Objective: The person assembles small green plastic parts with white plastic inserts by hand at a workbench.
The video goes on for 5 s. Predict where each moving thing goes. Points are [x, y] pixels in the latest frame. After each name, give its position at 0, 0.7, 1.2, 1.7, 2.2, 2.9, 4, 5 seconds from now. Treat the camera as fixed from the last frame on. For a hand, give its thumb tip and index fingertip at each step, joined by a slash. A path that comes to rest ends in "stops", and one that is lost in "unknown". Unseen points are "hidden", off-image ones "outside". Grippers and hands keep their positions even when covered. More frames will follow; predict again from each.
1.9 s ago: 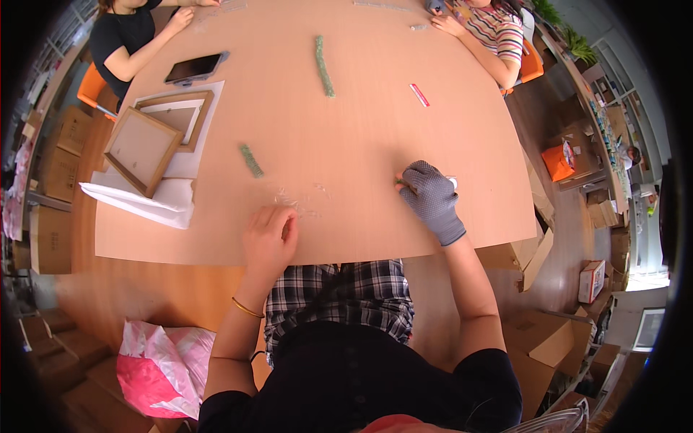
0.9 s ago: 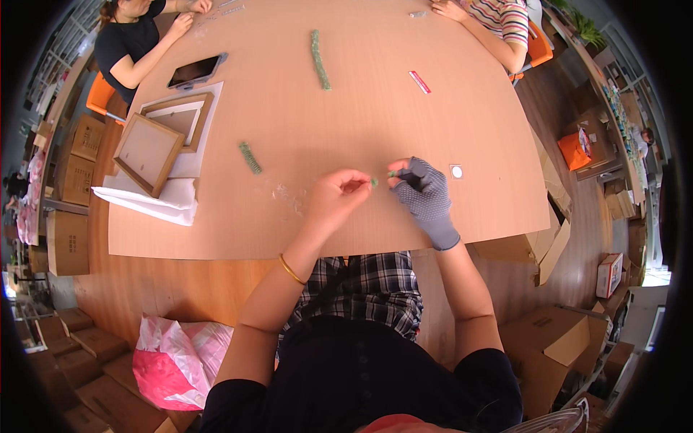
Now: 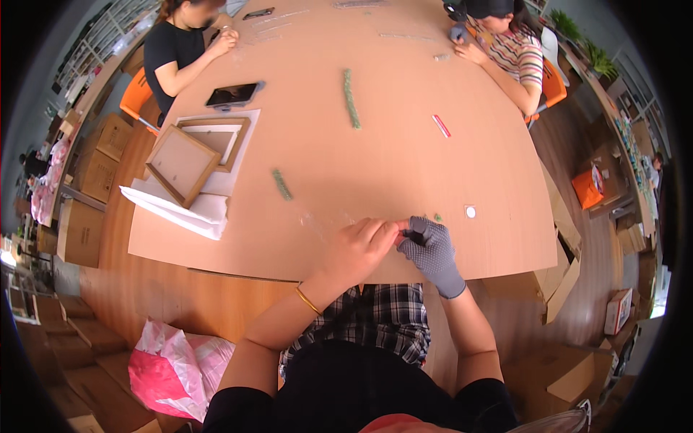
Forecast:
small green leaf-shaped piece: hidden [374, 228] hidden hidden hidden hidden [374, 223] [375, 249]
left hand: [392, 234]/[392, 230] [364, 238]/[362, 235] [341, 242]/[337, 240] [342, 249]/[338, 244] [337, 245]/[335, 240] [373, 234]/[374, 218] [368, 224]/[370, 220] [363, 250]/[371, 236]
right hand: [396, 239]/[395, 226] [380, 224]/[371, 219] [344, 190]/[347, 187] [304, 205]/[305, 200] [321, 191]/[324, 179] [393, 229]/[393, 218] [383, 228]/[377, 225] [389, 243]/[377, 243]

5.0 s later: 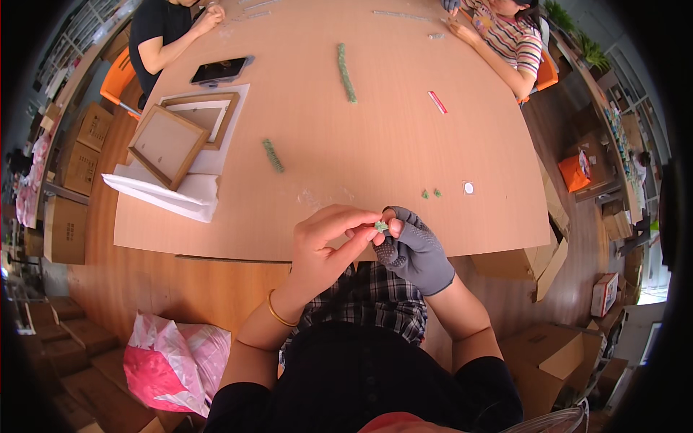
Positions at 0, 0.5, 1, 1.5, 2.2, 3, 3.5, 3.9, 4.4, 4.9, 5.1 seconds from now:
small green leaf-shaped piece: [381, 226] [377, 227] hidden hidden [325, 172] hidden hidden hidden hidden hidden hidden
small green leaf-shaped piece: [424, 194] [424, 194] [424, 194] [424, 194] [424, 194] [425, 194] [425, 193] [394, 225] [391, 236] [387, 237] [396, 213]
left hand: [370, 228]/[378, 213] [362, 228]/[365, 225] [357, 236]/[361, 231] [351, 236]/[358, 235] [323, 221]/[319, 218] [323, 226]/[319, 223] [310, 213]/[312, 205] [382, 220]/[381, 210] [380, 229]/[378, 217] [373, 235]/[376, 237] [359, 242]/[359, 239]
right hand: [394, 221]/[382, 220] [388, 232]/[382, 226] [378, 239]/[370, 223] [375, 229]/[362, 221] [332, 171]/[331, 169] [397, 143]/[398, 139] [425, 197]/[427, 187] [392, 226]/[391, 217] [391, 241]/[385, 228] [391, 240]/[384, 232] [403, 210]/[394, 208]

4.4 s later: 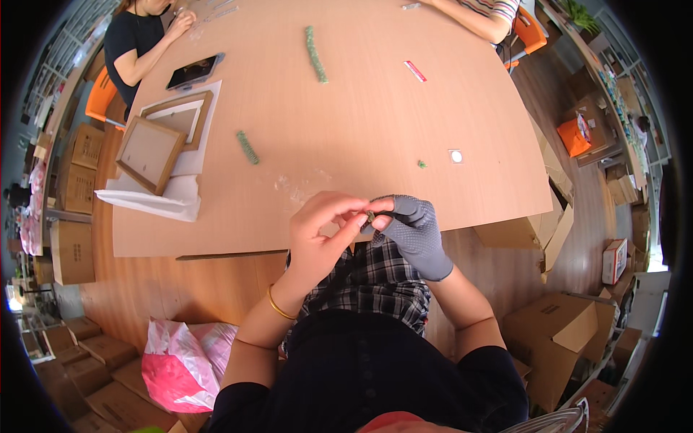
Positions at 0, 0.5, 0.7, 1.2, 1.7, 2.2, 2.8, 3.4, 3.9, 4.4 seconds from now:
small green leaf-shaped piece: [369, 215] [366, 217] [373, 191] [289, 154] [262, 165] hidden hidden hidden hidden hidden
small green leaf-shaped piece: [421, 165] [421, 165] [421, 165] [421, 165] [421, 165] hidden hidden [372, 193] [370, 207] hidden
left hand: [358, 210]/[354, 197] [353, 216]/[354, 219] [340, 224]/[338, 222] [299, 205]/[296, 202] [304, 207]/[301, 203] [298, 205]/[297, 199] [323, 191]/[324, 182] [369, 199]/[367, 191] [361, 214]/[361, 208] [353, 215]/[349, 213]
right hand: [374, 221]/[365, 208] [372, 220]/[364, 212] [384, 187]/[374, 185] [303, 151]/[301, 145] [272, 166]/[270, 157] [406, 152]/[413, 134] [402, 169]/[404, 163] [380, 197]/[375, 188] [377, 203]/[372, 201] [364, 208]/[358, 206]

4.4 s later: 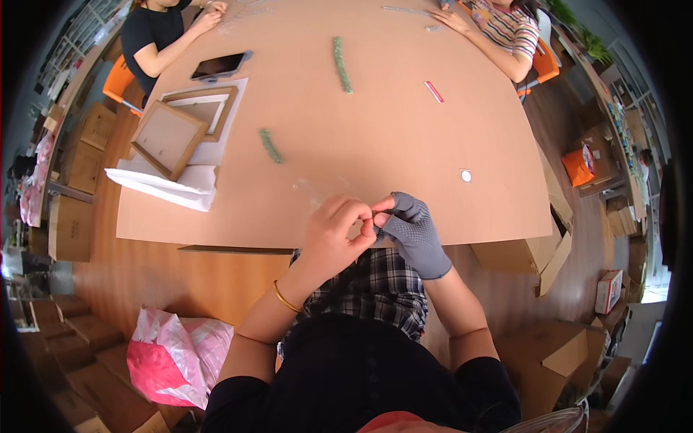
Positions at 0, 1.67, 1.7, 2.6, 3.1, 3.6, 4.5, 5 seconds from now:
long stack of green pieces: [341, 65] [341, 65] [341, 65] [341, 65] [341, 65] [339, 53] [358, 74] [359, 74]
left hand: [366, 221]/[364, 219] [320, 209]/[321, 201] [317, 207]/[318, 198] [279, 154]/[259, 122] [341, 107]/[331, 76] [372, 84]/[344, 65] [373, 106]/[375, 92] [374, 105]/[377, 90]
right hand: [378, 216]/[372, 213] [380, 175]/[376, 163] [386, 182]/[382, 171] [384, 196]/[381, 189] [381, 207]/[379, 198] [377, 213]/[377, 203] [353, 140]/[375, 121] [373, 142]/[378, 137]

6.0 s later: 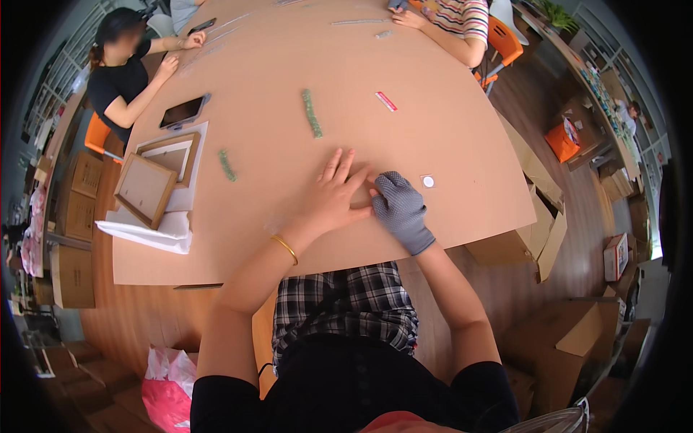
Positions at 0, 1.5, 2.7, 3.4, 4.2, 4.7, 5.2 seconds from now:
clear square with white disc: [428, 181] hidden [370, 203] [370, 203] [369, 200] [366, 201] [375, 191]
left hand: [370, 207]/[367, 167] [368, 168]/[370, 165] [355, 222]/[355, 215] [357, 235]/[359, 227] stops
right hand: [373, 191]/[374, 180] [404, 179]/[398, 173] [376, 202]/[373, 198] [378, 214]/[375, 209] [376, 214]/[374, 207] [376, 220]/[373, 209] [383, 205]/[381, 201]

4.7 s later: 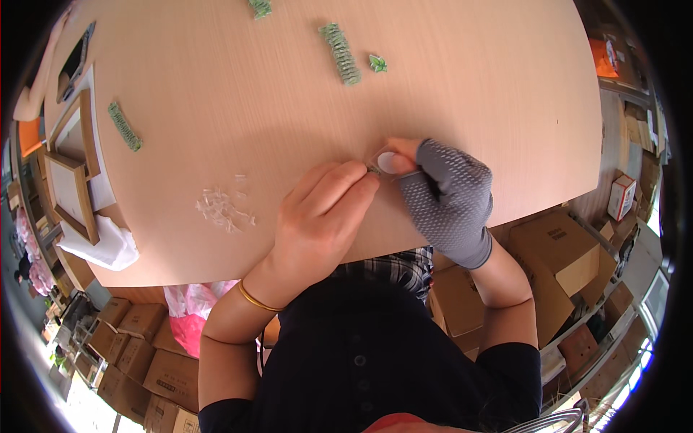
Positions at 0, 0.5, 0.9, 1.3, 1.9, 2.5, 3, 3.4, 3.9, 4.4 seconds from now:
clear square with white disc: [388, 162] [408, 148] [528, 117] [521, 117] [489, 113] [479, 113] [396, 165] [392, 175] [392, 176] [387, 180]
green leaf piece with white back: [372, 169] [375, 168] [422, 149] [466, 133] stops
green leaf piece with white back: [377, 63] [377, 63] [377, 63] [383, 68] hidden hidden [342, 102] stops
left hand: [357, 194]/[367, 181] [361, 188]/[369, 180] [431, 146]/[438, 135] [369, 74]/[373, 55] [351, 113]/[359, 99] [353, 156]/[366, 138] [364, 196]/[372, 181] [359, 210]/[372, 191] unknown
right hand: [397, 165]/[393, 148] [415, 145]/[411, 136] [543, 122]/[530, 101] [539, 121]/[525, 99] [508, 116]/[493, 94] [496, 114]/[481, 93] [407, 163]/[409, 148] [402, 173]/[396, 156] [405, 178]/[397, 160] [403, 184]/[388, 167]

